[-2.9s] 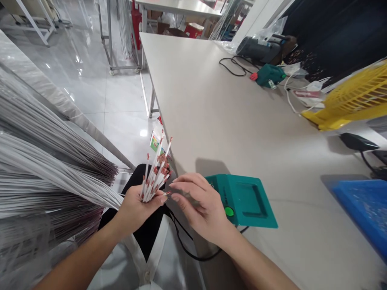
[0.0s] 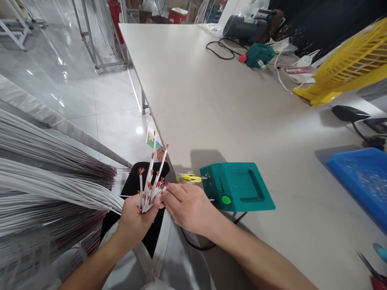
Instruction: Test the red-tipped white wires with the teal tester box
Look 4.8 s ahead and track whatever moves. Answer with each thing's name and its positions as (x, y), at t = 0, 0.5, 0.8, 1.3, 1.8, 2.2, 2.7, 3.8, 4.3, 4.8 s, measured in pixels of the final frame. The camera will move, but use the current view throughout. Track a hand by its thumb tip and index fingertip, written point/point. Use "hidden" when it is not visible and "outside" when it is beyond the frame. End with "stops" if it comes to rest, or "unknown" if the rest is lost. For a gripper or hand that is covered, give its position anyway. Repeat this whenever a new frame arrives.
bundle of red-tipped white wires: (148, 197) (151, 179) (157, 172) (160, 170) (164, 172) (161, 172) (145, 183) (145, 182) (142, 184) (142, 186)
left hand: (182, 200)/(182, 210) (189, 188)/(188, 182) (199, 181)/(195, 170) (200, 180)/(195, 170) (202, 184)/(199, 177) (199, 183)/(196, 176) (188, 193)/(185, 194) (180, 188)/(179, 185) (179, 190)/(178, 190) (179, 192)/(180, 199)
right hand: (187, 201)/(186, 201) (226, 181)/(220, 176) (220, 182)/(217, 177) (219, 184)/(221, 182) (220, 185)/(222, 179) (212, 188)/(210, 163) (205, 197)/(200, 186) unknown

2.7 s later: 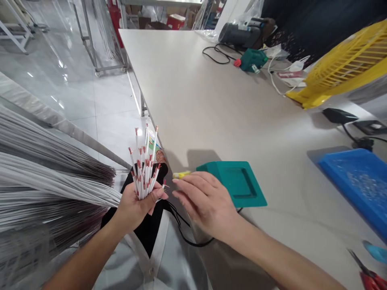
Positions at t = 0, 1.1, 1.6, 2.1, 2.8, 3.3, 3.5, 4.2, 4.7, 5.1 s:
bundle of red-tipped white wires: (144, 180) (143, 180) (140, 182) (141, 184) (118, 179) (139, 185) (142, 185) (129, 184) (128, 184) (131, 186)
left hand: (185, 190)/(182, 191) (178, 186)/(177, 184) (177, 188)/(176, 188) (176, 189)/(178, 197) (163, 183)/(166, 181) (179, 192)/(177, 191) (181, 192)/(180, 193) (170, 193)/(173, 195) (170, 193)/(172, 198) (173, 201)/(174, 208)

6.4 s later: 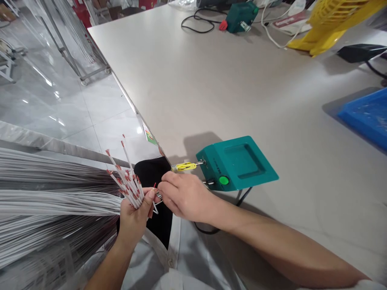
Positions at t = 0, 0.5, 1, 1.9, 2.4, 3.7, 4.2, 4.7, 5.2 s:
bundle of red-tipped white wires: (132, 190) (142, 193) (145, 178) (159, 170) (153, 173) (146, 186) (118, 183) (136, 186) (127, 187)
left hand: (173, 192)/(177, 194) (181, 198)/(184, 205) (183, 180)/(179, 168) (198, 175)/(191, 163) (193, 178)/(189, 169) (185, 190)/(179, 203) (162, 180)/(166, 177) (178, 186)/(178, 185) (170, 186)/(174, 194)
right hand: (185, 194)/(184, 194) (182, 196)/(186, 199) (217, 169)/(212, 165) (216, 172)/(219, 167) (209, 178)/(204, 155) (178, 190)/(178, 188) (179, 184)/(179, 187) (179, 181)/(175, 183) (182, 180)/(179, 182)

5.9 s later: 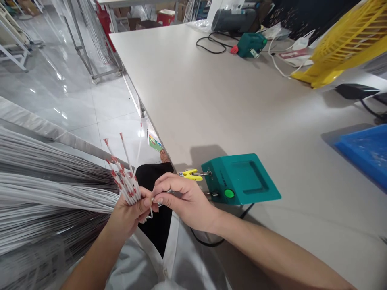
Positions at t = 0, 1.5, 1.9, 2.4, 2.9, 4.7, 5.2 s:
bundle of red-tipped white wires: (129, 187) (150, 191) (152, 177) (161, 169) (163, 171) hidden hidden
yellow test clip: (191, 175) (191, 175) (188, 174) (188, 174) (188, 174) (196, 155) (196, 155)
left hand: (173, 198)/(174, 206) (187, 197)/(186, 199) (191, 185)/(184, 171) (201, 180)/(196, 169) (201, 182)/(195, 172) unknown
right hand: (177, 197)/(174, 202) (196, 201)/(198, 203) (220, 179)/(219, 177) (221, 176)/(225, 178) (217, 182)/(221, 173) (196, 213)/(204, 206) (190, 209)/(191, 201)

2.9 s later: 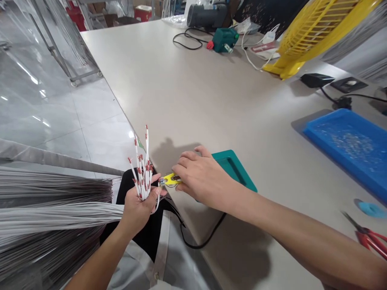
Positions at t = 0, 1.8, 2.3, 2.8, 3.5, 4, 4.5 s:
bundle of red-tipped white wires: (143, 181) hidden hidden hidden (137, 185) (146, 186) (132, 193)
yellow test clip: (170, 180) (176, 160) (176, 160) (172, 168) (167, 181) (170, 184) (169, 188)
right hand: (199, 186)/(202, 176) (177, 224)/(187, 213) (172, 219)/(174, 209) (201, 197)/(203, 187) (201, 185)/(203, 180) (200, 190)/(197, 175) (195, 193)/(189, 172)

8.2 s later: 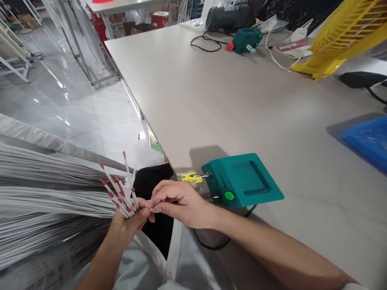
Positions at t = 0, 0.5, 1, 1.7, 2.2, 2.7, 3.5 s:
bundle of red-tipped white wires: (126, 200) (131, 196) (134, 203) (138, 200) (145, 194) (154, 177) (166, 176)
left hand: (170, 209)/(171, 213) (174, 204)/(176, 209) (176, 207)/(179, 210) (181, 206)/(183, 210) (185, 198)/(186, 197) (196, 185)/(193, 174) (203, 187)/(199, 176)
right hand: (176, 210)/(173, 213) (175, 202)/(174, 207) (185, 204)/(182, 208) (184, 201)/(181, 209) (197, 204)/(199, 213) (219, 183)/(218, 181) (218, 185)/(220, 178)

